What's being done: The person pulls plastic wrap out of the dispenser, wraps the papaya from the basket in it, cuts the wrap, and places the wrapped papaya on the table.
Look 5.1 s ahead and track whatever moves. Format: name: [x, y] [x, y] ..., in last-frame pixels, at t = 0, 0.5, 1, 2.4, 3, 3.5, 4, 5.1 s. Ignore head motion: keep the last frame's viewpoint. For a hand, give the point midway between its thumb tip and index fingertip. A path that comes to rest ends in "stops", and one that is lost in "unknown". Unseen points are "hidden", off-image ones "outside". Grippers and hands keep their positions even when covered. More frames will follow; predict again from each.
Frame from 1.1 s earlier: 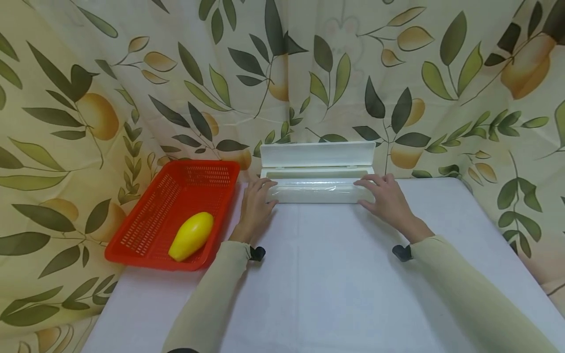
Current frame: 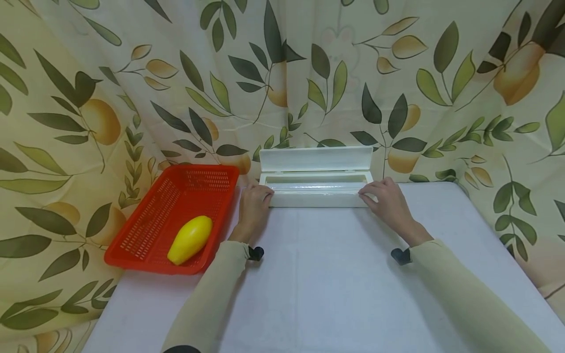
clear plastic wrap sheet: [316, 190] [316, 188] [316, 185] [317, 179] [317, 174] [317, 171] [318, 169] [318, 164]
left hand: [283, 192] [282, 186] [282, 180] [280, 169] [278, 164] [278, 161] [278, 157] [274, 148]
right hand: [370, 196] [372, 188] [372, 182] [375, 169] [377, 161] [378, 157] [380, 153] [385, 142]

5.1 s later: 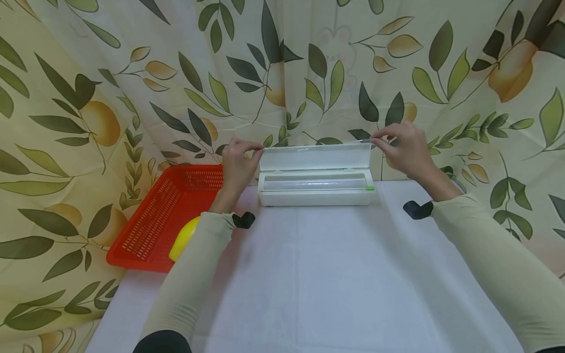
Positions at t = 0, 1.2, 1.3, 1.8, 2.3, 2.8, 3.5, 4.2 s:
left hand: [273, 147] [270, 140] [270, 139] [268, 136] [266, 134] [265, 132] [260, 132] [255, 151]
right hand: [382, 140] [386, 132] [387, 131] [389, 129] [393, 126] [396, 124] [404, 126] [411, 141]

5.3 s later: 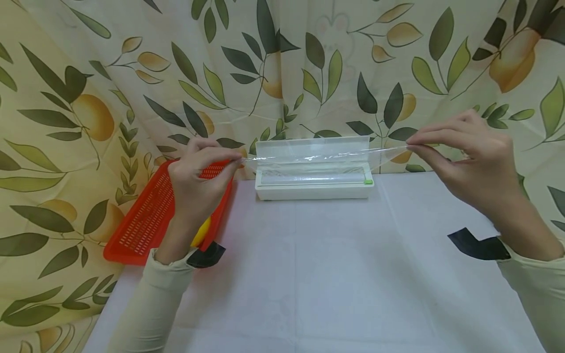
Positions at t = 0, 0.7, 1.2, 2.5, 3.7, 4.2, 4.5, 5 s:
clear plastic wrap sheet: [320, 163] [320, 178] [321, 203] [315, 244] stops
left hand: [250, 154] [249, 179] [255, 224] [269, 295] [272, 301] [274, 303] [272, 299] [261, 280]
right hand: [424, 145] [431, 167] [427, 221] [387, 298] [380, 303] [375, 291] stops

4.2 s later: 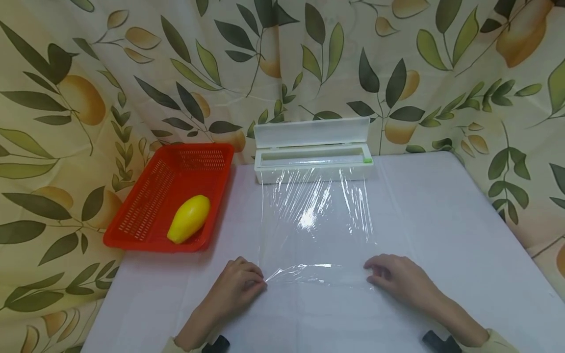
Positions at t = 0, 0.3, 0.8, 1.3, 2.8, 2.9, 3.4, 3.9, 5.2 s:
yellow papaya: [189, 219] [189, 219] [189, 219] [189, 219] [189, 219] [189, 219] [193, 219] [192, 217] [238, 182]
left hand: [276, 286] [274, 283] [262, 264] [228, 226] [207, 193] [207, 196] [208, 212] [207, 212] [251, 181]

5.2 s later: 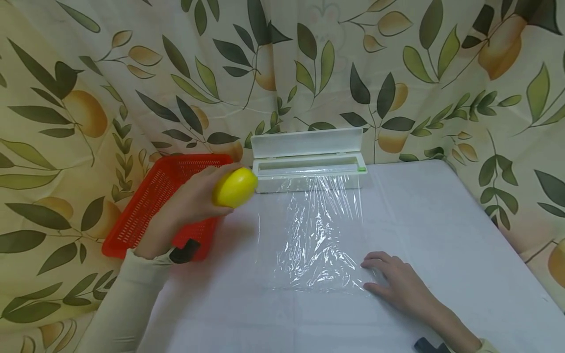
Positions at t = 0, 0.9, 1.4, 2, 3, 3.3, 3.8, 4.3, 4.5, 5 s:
yellow papaya: [233, 188] [297, 215] [311, 229] [312, 232] [312, 232] [312, 232] [307, 229] stops
left hand: [247, 189] [308, 215] [326, 230] [324, 232] [324, 232] [324, 231] [306, 232] [279, 277] [277, 285] [270, 285]
right hand: [372, 275] [371, 273] [371, 273] [371, 274] [371, 273] [372, 272] [375, 278] [374, 278] [371, 284] [375, 286]

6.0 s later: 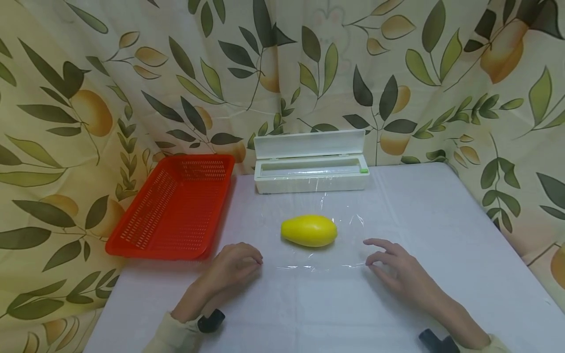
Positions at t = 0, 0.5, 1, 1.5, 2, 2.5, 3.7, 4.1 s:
clear plastic wrap sheet: [313, 228] [312, 221] stops
left hand: [270, 263] [270, 240] [280, 214] [294, 203] [299, 202] [300, 206] [301, 211] [308, 222]
right hand: [379, 268] [374, 242] [361, 220] [351, 210] [348, 208] [344, 208] [343, 214] [335, 220]

